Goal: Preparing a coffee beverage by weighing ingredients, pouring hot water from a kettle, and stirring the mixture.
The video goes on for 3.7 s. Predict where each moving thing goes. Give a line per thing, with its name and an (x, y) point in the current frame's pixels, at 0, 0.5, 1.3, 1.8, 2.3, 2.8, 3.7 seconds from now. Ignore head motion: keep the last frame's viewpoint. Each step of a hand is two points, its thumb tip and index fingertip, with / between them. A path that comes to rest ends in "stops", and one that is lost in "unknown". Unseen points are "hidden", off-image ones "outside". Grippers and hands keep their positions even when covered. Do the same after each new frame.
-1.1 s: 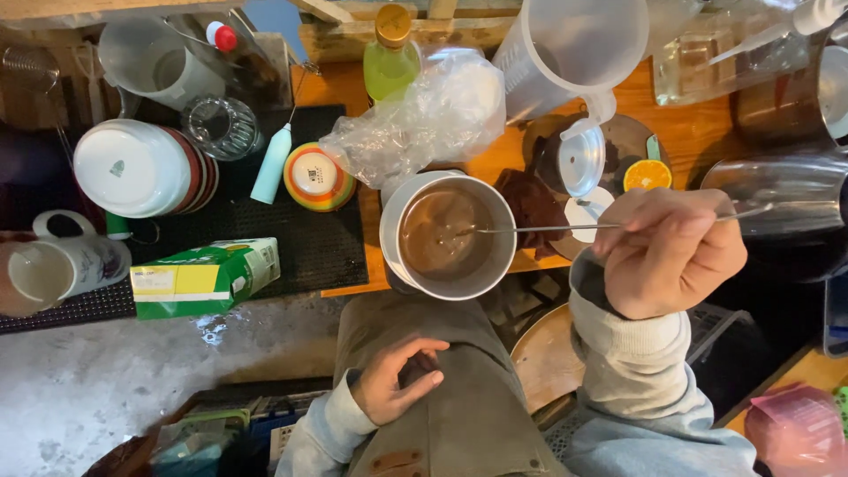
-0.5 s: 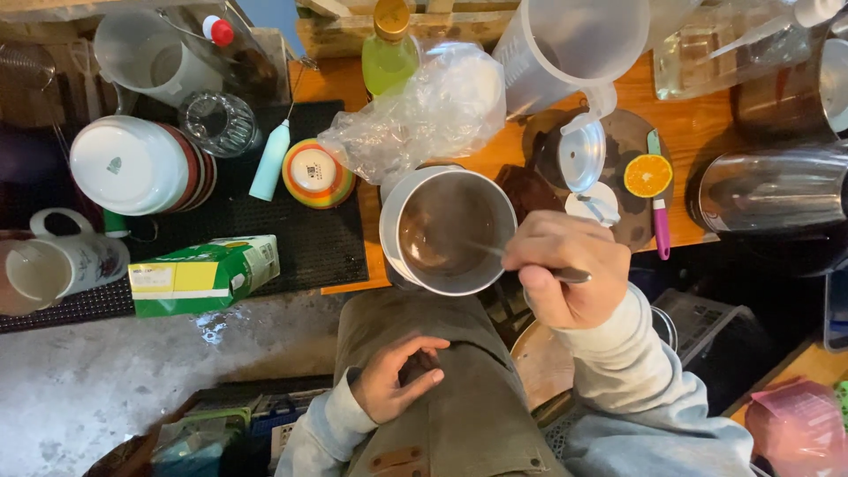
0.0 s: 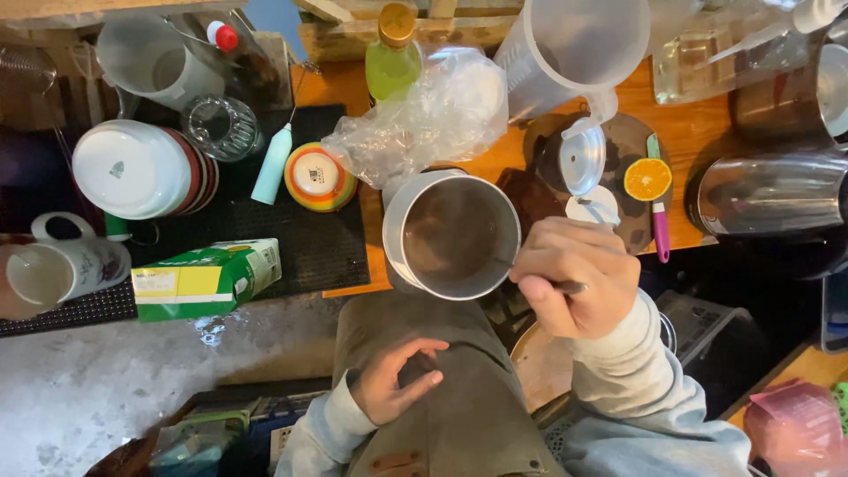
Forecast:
long metal bar spoon: (517, 268) (517, 276) (506, 253) (514, 252) (602, 241) (597, 246) (574, 246)
left hand: (439, 374)/(447, 348) (439, 370)/(447, 344) (442, 368)/(449, 342) (442, 368)/(450, 341) (446, 365)/(454, 339) (451, 361)/(458, 337) (455, 394)/(456, 372)
right hand: (523, 278)/(517, 271) (515, 284)/(509, 271) (503, 275)/(500, 264) (509, 269)/(507, 261) (676, 244)/(651, 249) (700, 233)/(649, 235) (688, 257)/(651, 253)

